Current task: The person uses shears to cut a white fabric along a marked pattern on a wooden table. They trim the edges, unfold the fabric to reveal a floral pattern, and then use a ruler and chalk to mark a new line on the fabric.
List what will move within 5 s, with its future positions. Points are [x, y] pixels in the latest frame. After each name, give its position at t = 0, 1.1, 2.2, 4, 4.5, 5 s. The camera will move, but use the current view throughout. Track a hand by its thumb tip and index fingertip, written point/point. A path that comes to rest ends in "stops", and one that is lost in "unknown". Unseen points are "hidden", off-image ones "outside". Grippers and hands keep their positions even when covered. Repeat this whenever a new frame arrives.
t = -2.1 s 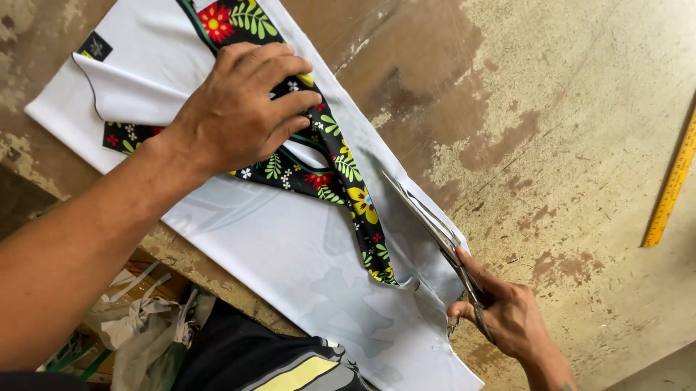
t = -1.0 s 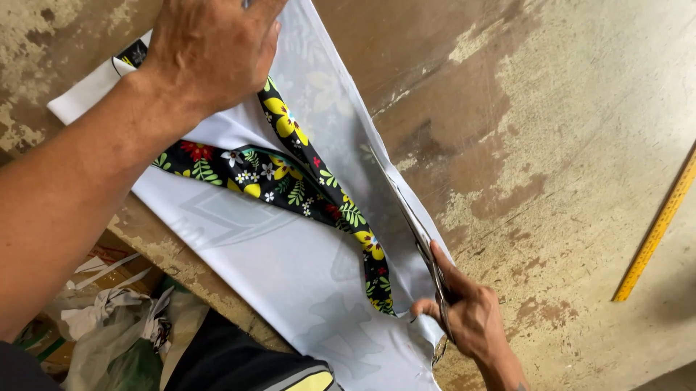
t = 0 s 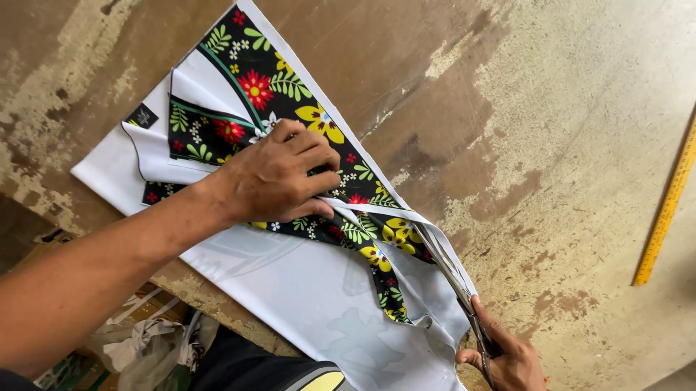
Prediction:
large metal shears: [465, 299] [464, 308] hidden [543, 341] [531, 358] [485, 314]
white floral jersey panel printed YABO 04: [294, 234] [301, 236] [312, 240] [313, 237] [316, 243] [308, 244]
white fabric trimming strips: hidden hidden hidden [453, 230] [459, 187] [459, 187]
left hand: [337, 209]/[327, 181] [331, 142]/[334, 126] [357, 186]/[380, 165] [359, 175]/[380, 157] [359, 181]/[380, 159] [355, 182]/[372, 150]

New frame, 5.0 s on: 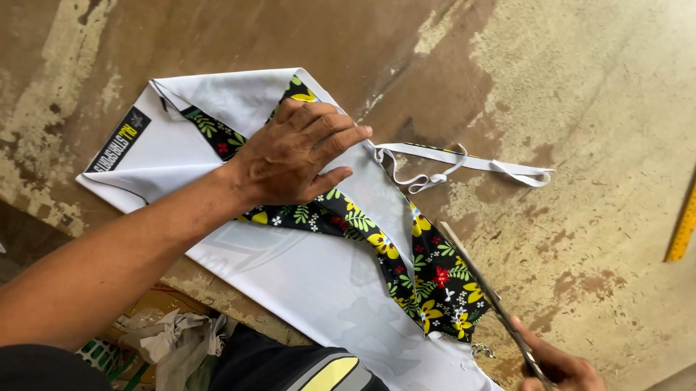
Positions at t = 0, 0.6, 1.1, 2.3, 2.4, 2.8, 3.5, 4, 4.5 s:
large metal shears: [499, 295] [432, 239] [431, 233] [424, 219] [418, 213] [408, 199] [374, 163] [349, 132] [332, 117]
white floral jersey panel printed YABO 04: [304, 234] [279, 229] [292, 215] [263, 201] [260, 199] [253, 190] [234, 186] [218, 182] [216, 189]
left hand: [350, 168]/[363, 133] [282, 130]/[285, 105] [272, 105]/[258, 82] unknown

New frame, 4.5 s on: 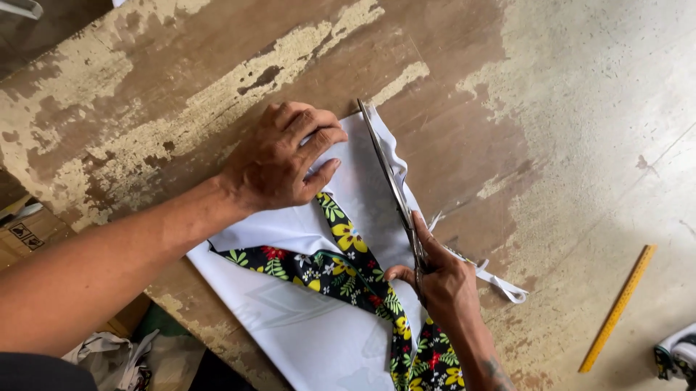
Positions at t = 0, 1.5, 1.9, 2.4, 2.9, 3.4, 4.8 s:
large metal shears: [407, 217] outside outside stops
white floral jersey panel printed YABO 04: [321, 266] [405, 297] [403, 273] [382, 312] [361, 319] [374, 315] [323, 372]
white fabric trimming strips: [486, 276] outside outside stops
left hand: [336, 161]/[342, 134] [431, 278]/[468, 234] [351, 331]/[359, 293] [308, 293]/[284, 185] [441, 296]/[500, 291] [431, 291]/[445, 287] outside
right hand: [387, 275]/[415, 213] outside outside outside outside outside outside

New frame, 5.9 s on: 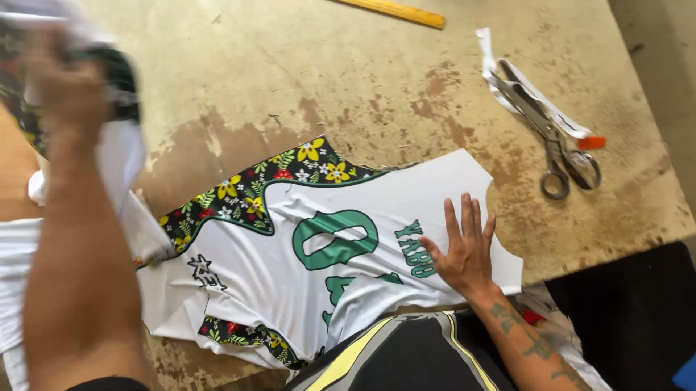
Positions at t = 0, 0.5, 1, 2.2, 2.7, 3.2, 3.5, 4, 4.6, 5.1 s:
white floral jersey panel printed YABO 04: [332, 250] [324, 216] [311, 205] [327, 253] [331, 241] stops
white floral jersey panel with green logo: [92, 109] [264, 104] stops
left hand: [94, 61]/[72, 28] [260, 157]/[228, 132] [328, 298]/[319, 278] [327, 205]/[331, 192] [335, 179]/[341, 162] [334, 172]/[343, 154] [339, 172]/[346, 152] [342, 169]/[344, 153] [348, 163]/[339, 154] [347, 160]/[336, 157]
right hand: [421, 243]/[449, 200] [411, 168]/[425, 129] [470, 229]/[468, 206] [499, 243]/[501, 232] [499, 219]/[506, 216] [499, 216]/[506, 214] [500, 212]/[510, 208] [506, 247]/[521, 253] [507, 272]/[513, 283] [505, 274]/[513, 285]

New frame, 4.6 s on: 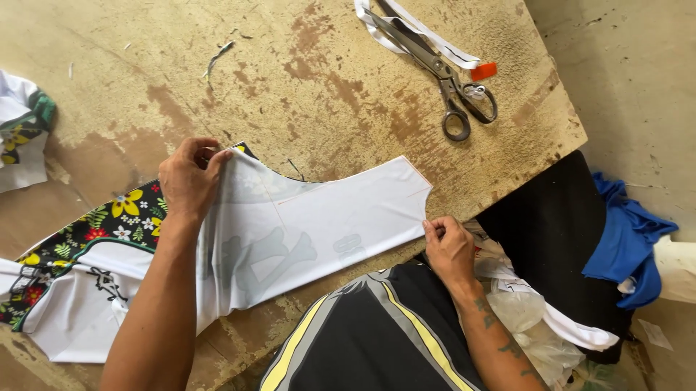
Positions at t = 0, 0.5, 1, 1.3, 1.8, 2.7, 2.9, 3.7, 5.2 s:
white floral jersey panel printed YABO 04: [239, 244] [235, 243] [233, 242] [227, 244] [222, 248] [219, 250] [222, 246] [154, 254] [259, 249]
yellow ruler: outside outside outside outside outside outside outside outside [330, 199]
left hand: [229, 151]/[215, 144] [228, 147]/[212, 148] [221, 142]/[209, 148] [218, 147]/[210, 144] [276, 190]/[269, 191] [278, 190]/[271, 189] [247, 217]/[225, 206] [286, 251]/[275, 238] [369, 200]/[322, 181]
right hand: [426, 221]/[434, 230] [424, 224]/[433, 233] [420, 222]/[430, 232] [419, 216]/[431, 216] [433, 190]/[446, 178] [417, 173]/[431, 162] [419, 180]/[441, 154] [327, 14]/outside [482, 71]/[474, 58]

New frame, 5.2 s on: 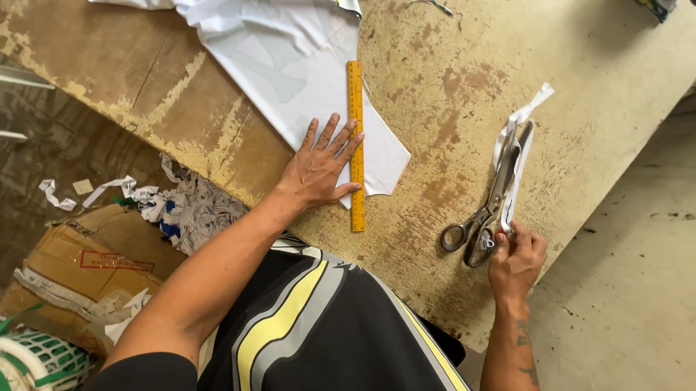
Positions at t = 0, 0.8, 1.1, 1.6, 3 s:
large metal shears: [492, 203] [492, 203] [492, 203] [492, 203] [508, 208]
yellow ruler: [356, 146] [358, 148] [356, 150] [359, 154] [425, 141]
orange tailor's chalk: hidden [524, 251] [492, 221] [385, 116] [414, 248]
left hand: [361, 187]/[362, 136] [359, 191]/[364, 139] [359, 193]/[364, 140] [361, 194]/[364, 140] [423, 192]/[435, 137]
right hand: [505, 237]/[513, 225] [516, 253]/[531, 254] [492, 228]/[497, 221] [386, 117]/[390, 118] [457, 237]/[483, 225]

